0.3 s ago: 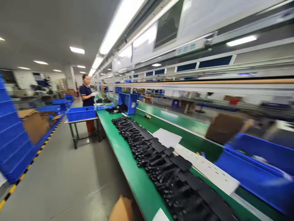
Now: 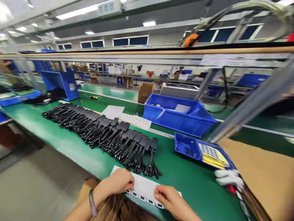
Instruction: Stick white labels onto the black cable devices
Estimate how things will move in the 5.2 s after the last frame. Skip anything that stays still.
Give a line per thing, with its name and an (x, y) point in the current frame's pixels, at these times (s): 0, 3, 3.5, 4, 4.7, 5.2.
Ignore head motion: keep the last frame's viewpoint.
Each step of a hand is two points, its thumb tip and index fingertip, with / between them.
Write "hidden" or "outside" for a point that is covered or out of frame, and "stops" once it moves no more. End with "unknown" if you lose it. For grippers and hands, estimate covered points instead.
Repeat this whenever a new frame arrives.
white label backing sheet: (145, 189) (156, 189) (154, 189) (162, 187) stops
white label with window: hidden hidden (191, 203) (194, 198) (215, 186) (213, 186)
right hand: (156, 194)/(157, 202) (204, 198)/(201, 203) (192, 191)/(189, 196) (194, 189)/(193, 195) (233, 193)/(227, 193) (232, 193)/(224, 194)

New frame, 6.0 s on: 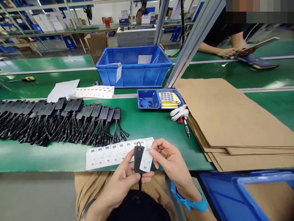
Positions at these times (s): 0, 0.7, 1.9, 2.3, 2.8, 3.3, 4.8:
black cable device: (139, 160) (140, 164) (142, 165) (143, 166) (143, 167) (139, 167) (135, 166)
white label with window: (147, 160) (141, 165) (143, 165) (144, 166) (144, 167) (139, 167) (134, 166)
left hand: (143, 173)/(137, 148) (143, 178)/(138, 152) (145, 174)/(140, 152) (144, 176)/(141, 153) (142, 172)/(144, 156) (134, 163)/(139, 157) (129, 164)/(134, 155)
right hand: (149, 149)/(152, 152) (142, 154)/(144, 155) (144, 155)/(145, 156) (145, 155)/(146, 158) (152, 153)/(145, 147) (155, 204)/(134, 161) (151, 169)/(145, 147)

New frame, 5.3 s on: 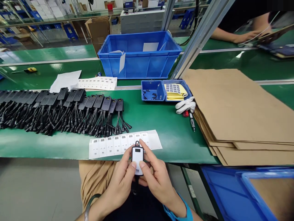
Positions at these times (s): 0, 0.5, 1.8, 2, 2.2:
white label backing sheet: (125, 144) (125, 144) (125, 144) (118, 146) (117, 146)
black cable device: (137, 161) (138, 162) (170, 110) stops
white label with window: (137, 161) (138, 162) (170, 110) stops
left hand: (133, 160)/(131, 146) (135, 161)/(133, 146) (126, 161)/(129, 149) (128, 157)/(136, 150) (129, 157)/(137, 151)
right hand: (141, 162)/(140, 141) (142, 161)/(141, 141) (161, 130)/(158, 123) (148, 138)/(145, 133) (147, 138)/(143, 134)

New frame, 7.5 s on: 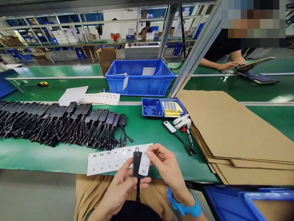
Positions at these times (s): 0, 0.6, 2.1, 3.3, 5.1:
black cable device: (138, 165) (141, 166) (143, 168) (141, 171) hidden
white label with window: (145, 164) (142, 167) (143, 167) (141, 170) hidden
left hand: (138, 177)/(137, 158) (144, 178)/(141, 159) (142, 176)/(141, 157) (144, 179)/(145, 161) unknown
right hand: (147, 151)/(148, 156) (143, 155)/(144, 158) (144, 156)/(144, 159) (142, 163)/(143, 163) unknown

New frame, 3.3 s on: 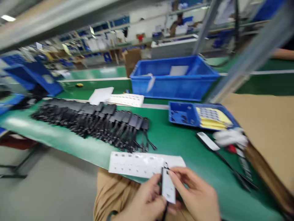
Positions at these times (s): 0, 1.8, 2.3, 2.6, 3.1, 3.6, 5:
white label backing sheet: (147, 166) (147, 166) (147, 166) (145, 165) (142, 165) (139, 165) (148, 166)
black cable device: (168, 185) hidden hidden (178, 150) (200, 140) stops
white label with window: (169, 185) hidden hidden (178, 150) (200, 140) stops
white label with window: (153, 165) (153, 165) (153, 165) (153, 165) (153, 165) (153, 165) (190, 166)

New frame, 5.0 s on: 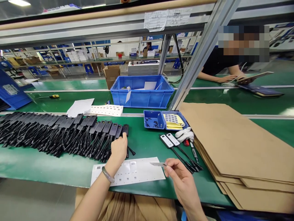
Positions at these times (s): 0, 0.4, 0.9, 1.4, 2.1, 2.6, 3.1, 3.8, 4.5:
black cable device: (125, 130) (133, 145) (133, 173) (139, 180) (143, 183) (143, 184) (142, 184) (142, 185) (137, 180)
white label with window: (158, 164) (163, 167) (153, 173) (147, 176) (143, 183) (143, 184) (142, 184) (142, 185) (137, 180)
left hand: (123, 140)/(126, 136) (139, 169)/(137, 149) (138, 173)/(139, 169) (143, 186)/(145, 173) (145, 201)/(143, 170) (145, 195)/(143, 170) (143, 195)/(140, 168) (143, 196)/(140, 171) (134, 176)/(136, 168)
right hand: (167, 165)/(168, 167) (181, 168)/(175, 167) (167, 170)/(163, 169) (152, 164)/(154, 167) (143, 171)/(146, 173) (141, 172)/(144, 173) (141, 172)/(143, 175) (141, 173)/(143, 175) (132, 202)/(138, 163)

